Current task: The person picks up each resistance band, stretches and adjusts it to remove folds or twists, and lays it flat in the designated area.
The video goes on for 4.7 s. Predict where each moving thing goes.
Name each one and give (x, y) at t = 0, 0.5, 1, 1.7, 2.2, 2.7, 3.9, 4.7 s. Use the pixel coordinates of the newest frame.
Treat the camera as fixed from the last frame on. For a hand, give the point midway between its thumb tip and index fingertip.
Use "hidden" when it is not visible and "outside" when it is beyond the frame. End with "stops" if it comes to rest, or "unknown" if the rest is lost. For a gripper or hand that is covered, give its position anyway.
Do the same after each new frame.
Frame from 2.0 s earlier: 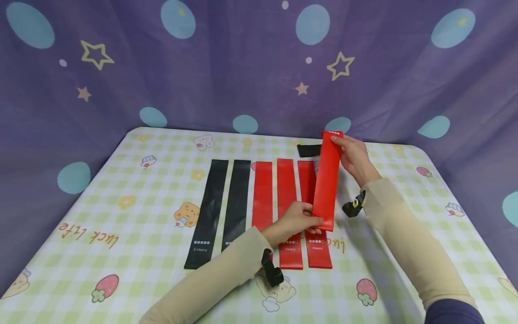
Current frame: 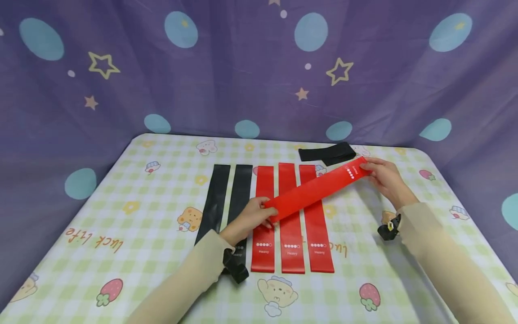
red resistance band: (316, 190) (313, 188) (310, 186) (312, 193) (317, 197) (328, 203) (341, 213) (336, 217)
left hand: (272, 209) (260, 191) (253, 171) (263, 158) (282, 150) (304, 152) (317, 166) (310, 164)
right hand: (355, 161) (357, 174) (354, 188) (346, 216) (339, 239) (345, 251) (349, 258) (356, 254)

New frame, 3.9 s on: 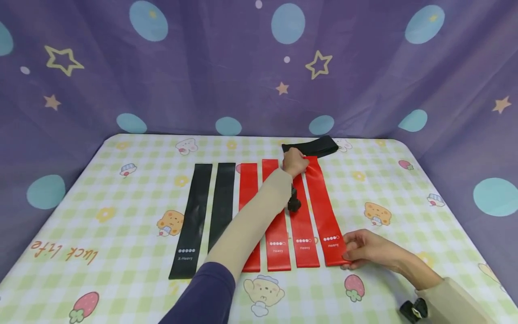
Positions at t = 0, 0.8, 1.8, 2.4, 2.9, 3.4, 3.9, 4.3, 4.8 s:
black resistance band: (313, 147) (313, 147) (313, 147) (313, 147) (313, 147) (313, 148) (314, 147) (316, 145) (291, 146)
left hand: (300, 162) (293, 160) (283, 159) (279, 163) (275, 164) (275, 166) (272, 161) (273, 151) (280, 146)
right hand: (334, 253) (341, 248) (327, 192) (306, 162) (286, 153) (282, 154) (286, 149) (289, 142) (287, 141)

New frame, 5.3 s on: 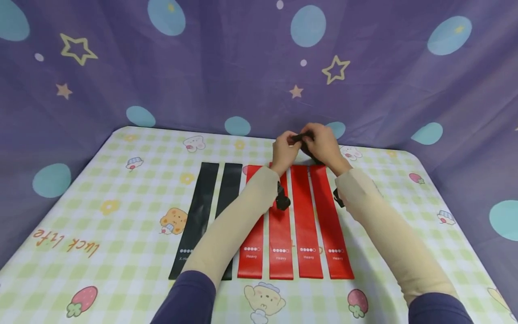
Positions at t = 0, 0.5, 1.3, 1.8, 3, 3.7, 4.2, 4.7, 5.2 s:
black resistance band: (308, 148) (308, 143) (299, 137) (297, 129) (304, 121) (305, 128) (302, 137) (294, 152) (287, 165)
left hand: (294, 139) (296, 135) (296, 144) (290, 147) (268, 149) (253, 152) (242, 158) (232, 163) (222, 166)
right hand: (298, 135) (293, 120) (288, 103) (296, 92) (327, 90) (344, 99) (347, 107) (344, 127) (340, 147)

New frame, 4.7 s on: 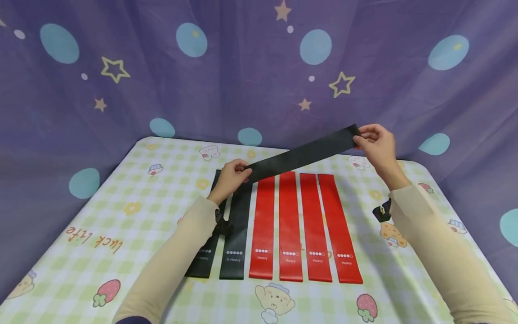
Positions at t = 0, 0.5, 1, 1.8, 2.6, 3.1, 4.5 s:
black resistance band: (303, 156) (297, 167) (294, 173) (297, 173) (298, 175) (304, 187) (338, 207)
left hand: (245, 168) (236, 171) (235, 178) (233, 177) (235, 190) (252, 212) (316, 255)
right hand: (350, 135) (346, 154) (341, 161) (343, 165) (347, 162) stops

